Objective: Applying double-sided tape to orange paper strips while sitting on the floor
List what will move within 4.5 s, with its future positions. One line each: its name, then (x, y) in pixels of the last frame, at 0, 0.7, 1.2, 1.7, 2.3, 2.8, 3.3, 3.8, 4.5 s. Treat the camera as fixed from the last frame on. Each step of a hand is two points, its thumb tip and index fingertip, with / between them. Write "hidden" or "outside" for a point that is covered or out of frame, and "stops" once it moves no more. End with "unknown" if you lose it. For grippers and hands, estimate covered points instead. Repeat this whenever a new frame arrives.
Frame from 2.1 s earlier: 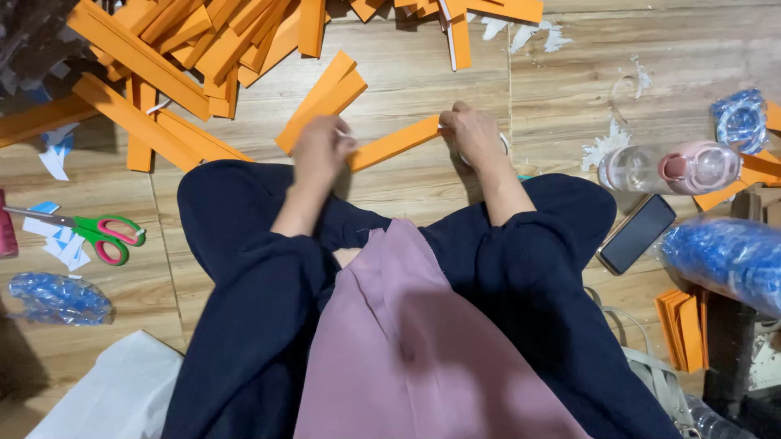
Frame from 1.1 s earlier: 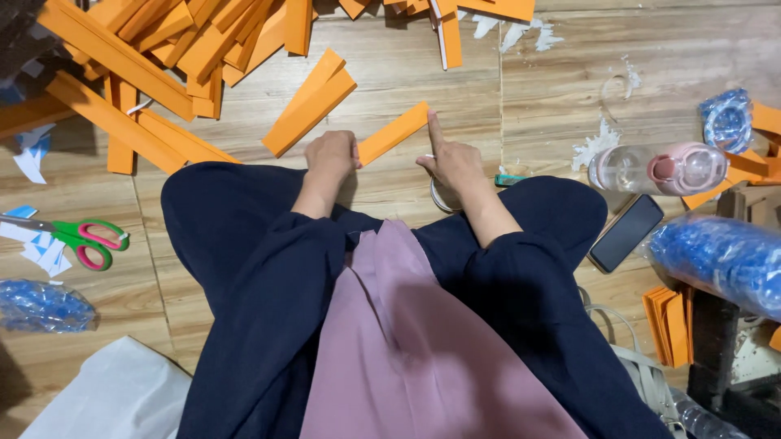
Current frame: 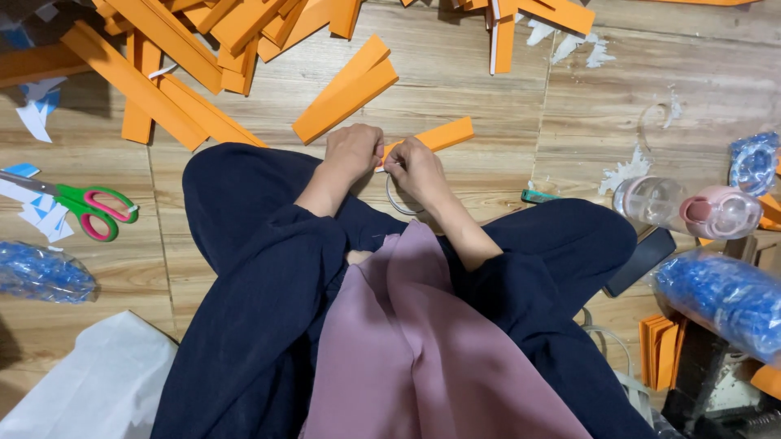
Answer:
white double-sided tape roll: (406, 193) (407, 193) (405, 193) (484, 162) (501, 161) (499, 160) (498, 161) (497, 162) (479, 180)
folded orange paper strip: (430, 139) (431, 139) (432, 140) (425, 140) (430, 139) (429, 138) (429, 138) (429, 139) (414, 147)
left hand: (378, 161)/(378, 157) (377, 161)/(378, 157) (375, 153)/(378, 152) (371, 147)/(377, 148) (371, 143)/(375, 144) (370, 141)/(374, 144) (368, 141)/(372, 144) (369, 143)/(373, 144) (462, 207)/(463, 155)
right hand: (387, 167)/(391, 165) (388, 163)/(392, 165) (387, 169)/(393, 168) (449, 147)/(459, 144) (476, 139)/(481, 133) (477, 137)/(479, 130) (477, 135)/(479, 131) (476, 135)/(479, 131) (464, 142)/(469, 146)

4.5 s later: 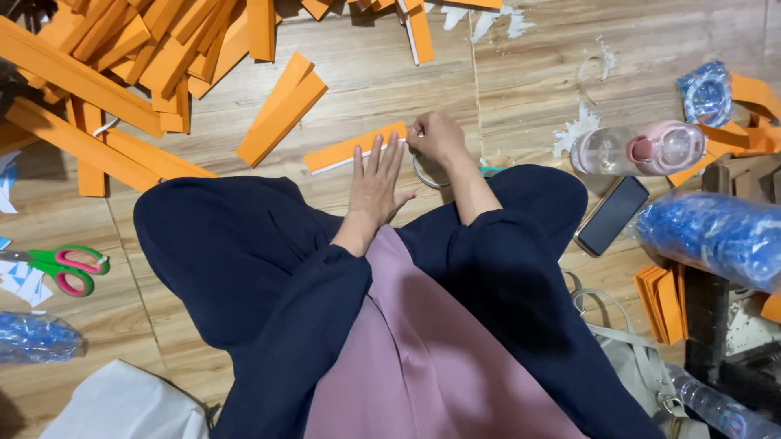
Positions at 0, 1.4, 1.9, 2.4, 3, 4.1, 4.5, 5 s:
white double-sided tape roll: (432, 167) (462, 153) (435, 194) (427, 164) (411, 176) (368, 183) (368, 184) (401, 156)
folded orange paper strip: (355, 148) (355, 149) (347, 86) (300, 9) stops
folded orange paper strip: (284, 119) (284, 119) (284, 119) (307, 121) (373, 131) (373, 128) (373, 128) (382, 125)
left hand: (415, 195)/(402, 144) (410, 190)/(403, 143) (356, 97)/(350, 95) (292, 149)/(286, 145) (347, 159)/(343, 149) (329, 169)/(333, 160) (329, 181)/(334, 161) (332, 162)/(343, 144)
right hand: (408, 134)/(415, 137) (457, 108)/(460, 106) (396, 188)/(402, 180) (412, 153)/(409, 148) (390, 154)/(396, 156) (338, 169)/(346, 170) (340, 170)/(346, 172) (351, 152)/(354, 153)

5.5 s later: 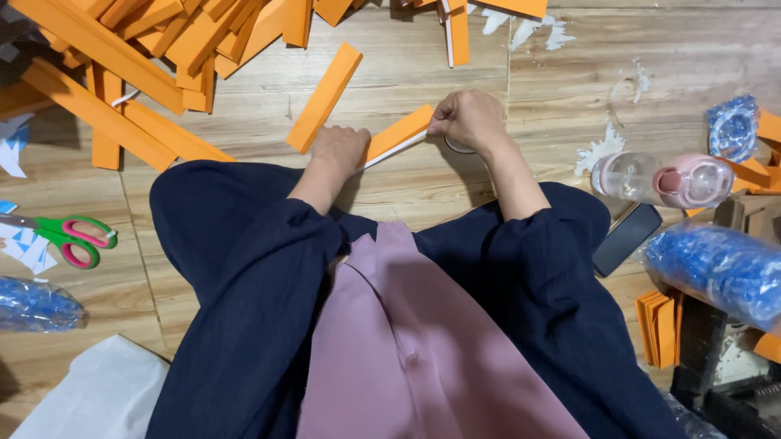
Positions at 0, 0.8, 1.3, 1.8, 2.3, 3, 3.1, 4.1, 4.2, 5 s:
white double-sided tape roll: (463, 134) (474, 132) (472, 134) (472, 134) (471, 135) (455, 162) (453, 165) (476, 136) (490, 131) (446, 180)
folded orange paper strip: (398, 134) (399, 135) (399, 135) (399, 135) (399, 135) (383, 143) (382, 145) (378, 150) (380, 150) hidden
left hand: (349, 149)/(361, 139) (343, 149)/(358, 139) (344, 150)/(358, 141) (344, 149)/(359, 141) (344, 151)/(358, 141) (426, 198)/(415, 146) (422, 199)/(406, 146) (437, 201)/(425, 152) (436, 201)/(428, 148) outside
right hand: (430, 129)/(436, 123) (441, 118)/(448, 115) (440, 116)/(448, 114) (441, 118)/(447, 114) (441, 114)/(448, 113) (436, 134)/(441, 136) (436, 136)/(442, 137) (427, 148)/(430, 136) (443, 125)/(446, 115) (427, 137)/(442, 112)

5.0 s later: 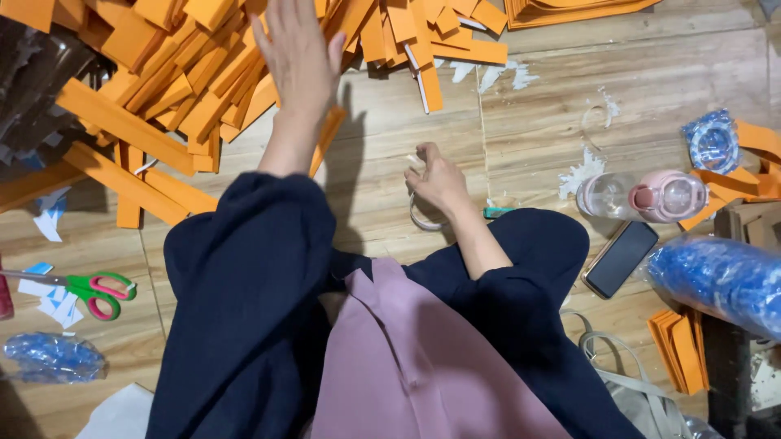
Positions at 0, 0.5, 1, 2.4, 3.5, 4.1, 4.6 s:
white double-sided tape roll: (430, 211) (419, 205) (401, 225) (388, 222) hidden (442, 178) (453, 176)
folded orange paper strip: (327, 137) (379, 175) (387, 178) (389, 175) (394, 173) (386, 179) (389, 178)
left hand: (345, 35)/outside (357, 200)/(356, 199) (363, 202)/(361, 197) (345, 209)/(349, 200) (358, 200)/(365, 185) (349, 191)/(359, 187) (348, 192)/(355, 189)
right hand: (407, 173)/(420, 150) (395, 194)/(404, 186) (371, 213)/(378, 212) (353, 211)/(362, 208) (359, 205)/(362, 198) (411, 175)/(418, 169) (418, 168)/(427, 162)

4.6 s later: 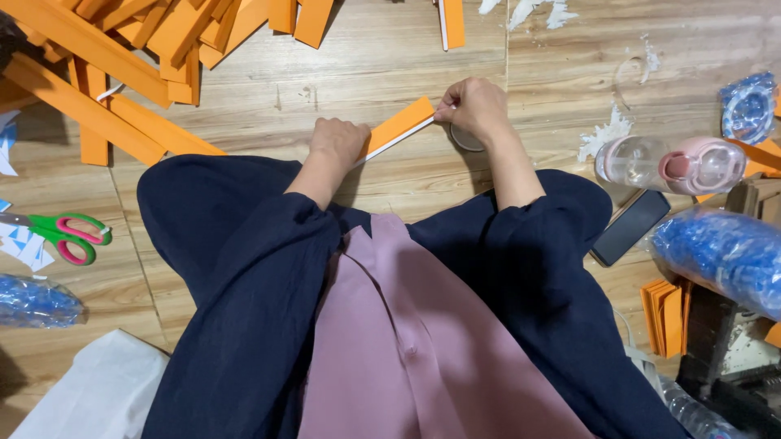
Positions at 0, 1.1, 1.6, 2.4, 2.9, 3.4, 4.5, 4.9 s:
white double-sided tape roll: (469, 130) (467, 133) (466, 133) (441, 160) (441, 159) (469, 149) (438, 204) (420, 196)
folded orange paper strip: (397, 128) (396, 128) (396, 127) (364, 132) (362, 132) (363, 131) (352, 141) (352, 141)
left hand: (349, 141)/(358, 137) (349, 142)/(358, 138) (349, 142)/(357, 139) (424, 182)/(407, 128) (434, 181)/(416, 128) (428, 187)/(417, 133) (391, 236)/(352, 215) (403, 220)/(382, 213)
right hand: (431, 118)/(442, 112) (435, 111)/(441, 108) (436, 111)/(441, 110) (417, 125)/(425, 123) (418, 125)/(422, 125) (469, 97)/(474, 86) (405, 178)/(403, 156) (406, 169)/(404, 151)

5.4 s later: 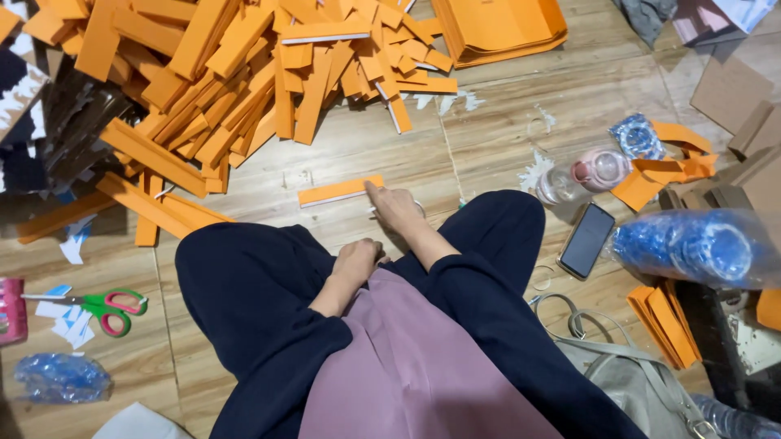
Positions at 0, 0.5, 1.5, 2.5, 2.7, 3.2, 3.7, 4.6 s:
white double-sided tape roll: (405, 213) (390, 184) (418, 182) (425, 161) stops
folded orange paper strip: (340, 190) (331, 143) hidden hidden hidden hidden hidden hidden
small stack of orange paper strips: hidden hidden (193, 39) (384, 170) (373, 170) stops
left hand: (387, 259)/(377, 256) (384, 252)/(380, 254) (241, 61)/(212, 38) (353, 201)/(350, 192) (373, 208)/(354, 176) (355, 194)/(344, 168) (355, 194)/(344, 184) (351, 194)/(349, 177)
right hand: (377, 210)/(368, 186) (367, 166)/(368, 158) (394, 151)/(410, 122) (359, 182)/(358, 199) (361, 186)/(362, 195) (356, 185)/(353, 195) stops

